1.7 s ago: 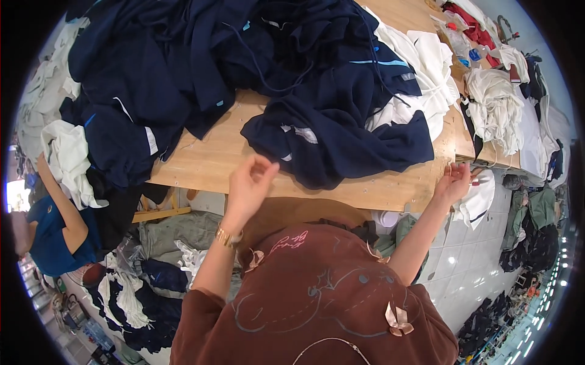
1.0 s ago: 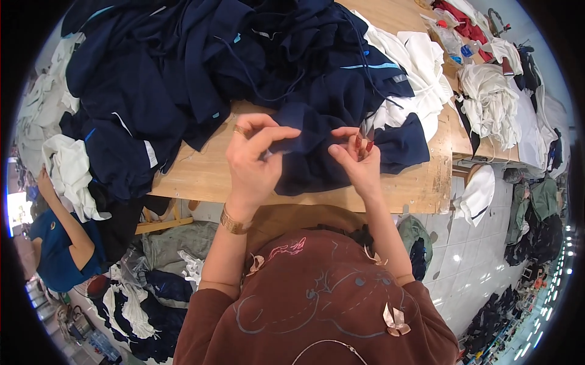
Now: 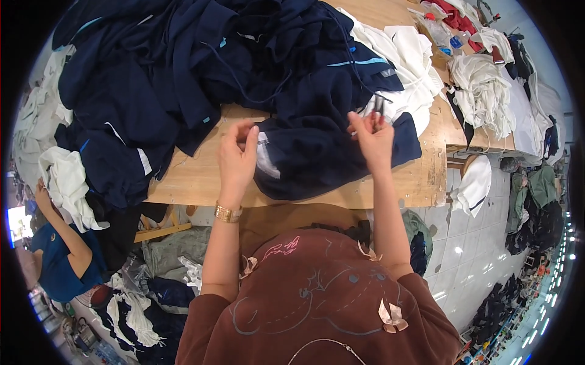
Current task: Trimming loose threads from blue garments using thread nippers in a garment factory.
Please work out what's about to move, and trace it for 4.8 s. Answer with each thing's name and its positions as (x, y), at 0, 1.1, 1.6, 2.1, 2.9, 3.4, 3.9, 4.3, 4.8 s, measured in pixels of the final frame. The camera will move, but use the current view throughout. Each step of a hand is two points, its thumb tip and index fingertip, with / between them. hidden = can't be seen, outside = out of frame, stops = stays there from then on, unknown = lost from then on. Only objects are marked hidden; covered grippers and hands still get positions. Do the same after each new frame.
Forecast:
red-handled thread nippers: (378, 111) (347, 124) (378, 127) (450, 136) (426, 154) (429, 148) (432, 137) (386, 132) (344, 143)
navy garment with white label: (324, 151) (324, 151) (321, 145) outside outside stops
navy drawstring garment with white stripe: (254, 66) (254, 66) (254, 66) (254, 66) (261, 71) (277, 36) (278, 98) (279, 140) (273, 140)
left hand: (258, 127)/(253, 126) (276, 140)/(271, 142) (308, 184)/(317, 161) unknown
right hand: (353, 115)/(361, 129) (342, 133)/(341, 148) (378, 129)/(369, 140) (443, 135)/(431, 147) (424, 154)/(412, 161) (425, 148)/(414, 154) (427, 139)/(414, 146) (373, 138)/(370, 142) (321, 150)/(327, 144)

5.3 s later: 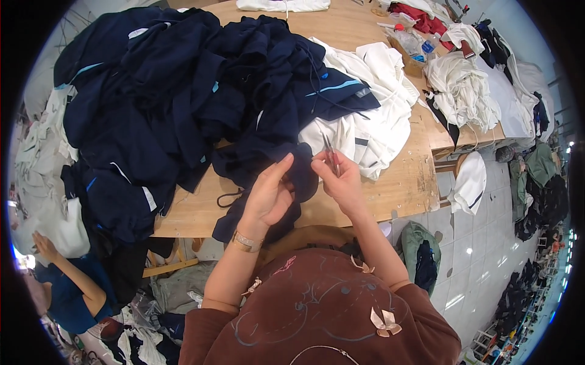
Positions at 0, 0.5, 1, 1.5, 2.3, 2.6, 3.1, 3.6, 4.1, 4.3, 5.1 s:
red-handled thread nippers: (331, 155) (321, 174) (321, 175) (335, 162) (386, 150) (391, 150) (380, 150) (379, 152) (380, 149) (376, 155) (328, 153)
navy drawstring garment with white stripe: (262, 169) (263, 170) (263, 170) (270, 182) (289, 185) (291, 184) (293, 184) (292, 185) (300, 187) (300, 186) (293, 185)
left hand: (287, 156)/(301, 156) (284, 157)/(298, 154) (290, 161)/(296, 157) (326, 209)/(324, 200) (240, 181)/(233, 172) (226, 165)/(233, 164) (215, 159)/(224, 159) (224, 160)/(227, 159) (300, 158)/(297, 162) (293, 150)/(285, 166) (297, 158)/(296, 162)
right hand: (315, 163)/(318, 167) (314, 179)/(328, 181) (315, 181)/(329, 180) (327, 166)/(336, 172) (368, 160)/(379, 159) (372, 166)/(378, 160) (372, 168)/(371, 160) (372, 168)/(369, 161) (371, 166)/(370, 160) (360, 157)/(367, 162) (318, 157)/(324, 152)

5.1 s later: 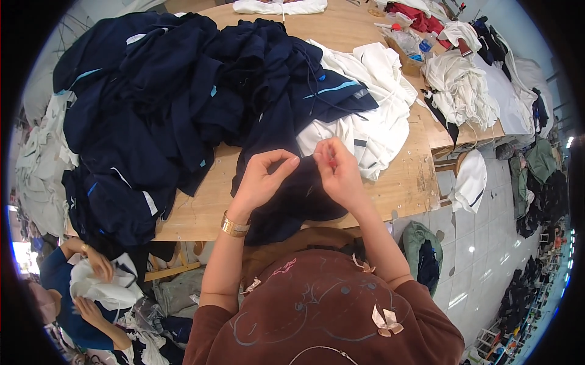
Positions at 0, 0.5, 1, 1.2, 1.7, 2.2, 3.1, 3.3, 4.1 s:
red-handled thread nippers: (327, 155) (320, 166) (322, 167) (323, 167) (318, 171) (322, 143) (386, 138) (394, 142) (303, 131)
navy drawstring garment with white stripe: (292, 187) (291, 185) (291, 186) (291, 186) (292, 187) (290, 191) (304, 185) (306, 181) (289, 174)
left hand: (296, 160)/(295, 164) (285, 154)/(291, 164) (286, 157)/(292, 167) (287, 157)/(293, 167) (290, 158)/(297, 167) (299, 147)/(306, 153) (292, 175)/(291, 153) (270, 161)/(271, 145) (267, 151)/(264, 142)
right hand: (317, 159)/(322, 154) (313, 174)/(327, 167) (317, 179)/(330, 165) (318, 179)/(331, 167) (316, 182)/(331, 173) (317, 152)/(328, 155) (397, 135)/(380, 150) (402, 137)/(388, 153) (299, 141)/(309, 143)

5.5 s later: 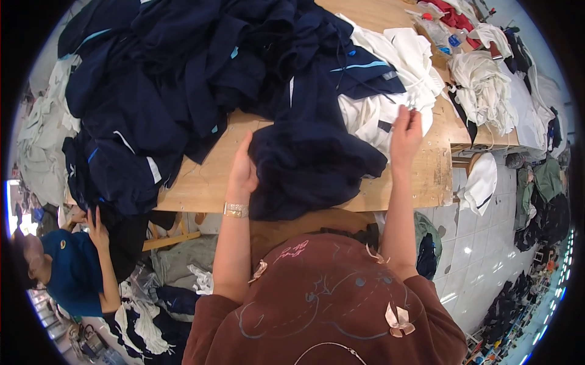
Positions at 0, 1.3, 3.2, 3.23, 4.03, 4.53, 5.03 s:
red-handled thread nippers: (410, 111) (338, 125) (335, 138) (340, 135) (314, 147) (321, 138) (336, 119)
navy drawstring garment with white stripe: (306, 164) (310, 161) (309, 164) (309, 164) (303, 171) (311, 175) (309, 167)
left hand: (255, 135)/(275, 137) (308, 162)/(298, 132) (297, 171)/(300, 149) (297, 171)/(300, 150) (284, 166)/(290, 146) (302, 164)/(300, 148) (285, 140)/(284, 143)
right hand: (402, 108)/(401, 119) (323, 128)/(318, 135) (319, 147)/(322, 164) (324, 142)/(325, 160) (306, 148)/(311, 148) (305, 149)/(304, 157) (330, 129)/(327, 139)

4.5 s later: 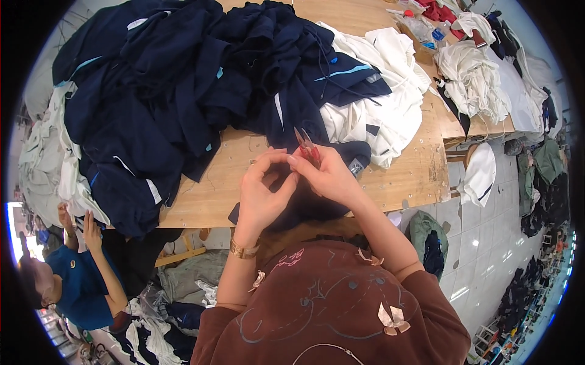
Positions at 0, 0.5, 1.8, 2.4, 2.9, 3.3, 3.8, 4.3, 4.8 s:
red-handled thread nippers: (307, 148) (320, 127) (336, 136) (343, 147) (318, 168) (320, 158) (311, 180) (327, 142) (313, 185)
navy drawstring garment with white stripe: (302, 184) (300, 176) (296, 177) (299, 180) (293, 175) (292, 175) (290, 178) (294, 176) (281, 173)
left hand: (292, 174)/(289, 159) (274, 152)/(274, 155) (240, 156)/(245, 159) (286, 165)/(283, 166) (286, 153)/(281, 156) (283, 156)/(279, 160) (284, 159)/(280, 161) (282, 157)/(278, 159) (242, 168)/(242, 163)
right hand: (292, 160)/(293, 167) (315, 138)/(314, 148) (320, 150)/(340, 147) (325, 165)/(334, 150) (302, 176)/(312, 162) (315, 172)/(328, 170) (309, 190)/(326, 183) (310, 173)/(320, 158) (318, 173)/(328, 177)

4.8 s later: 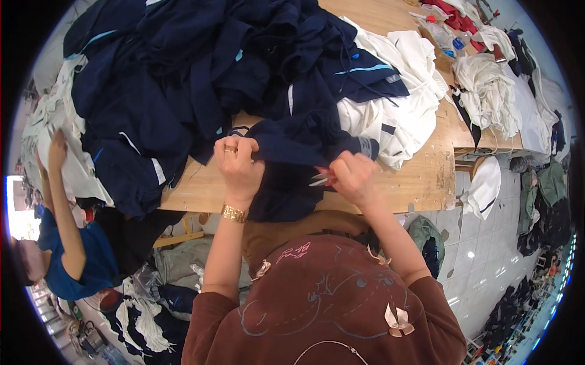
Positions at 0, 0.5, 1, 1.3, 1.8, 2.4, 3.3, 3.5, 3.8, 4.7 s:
red-handled thread nippers: (324, 178) (395, 166) (369, 165) (349, 168) (349, 166) (380, 147) (347, 160) (340, 162) (366, 153) (339, 155)
navy drawstring garment with white stripe: (292, 162) (301, 167) (304, 164) (298, 171) (299, 170) (314, 166) (298, 161) stops
left hand: (253, 154)/(253, 149) (247, 173)/(240, 177) (301, 188)/(307, 196) (298, 191)/(308, 191) (298, 188)/(304, 202) (307, 136)/(316, 142) (320, 153)/(313, 136) (326, 157)/(314, 137) (323, 154)/(314, 139) (311, 148)/(310, 151)
right hand: (330, 166)/(340, 171) (378, 157)/(385, 172) (370, 157)/(362, 164) (328, 172)/(333, 178) (326, 178)/(347, 182) (360, 152)/(369, 157) (341, 157)/(340, 148) (339, 161)/(340, 149) (345, 154)/(343, 153) (334, 165)/(351, 164)

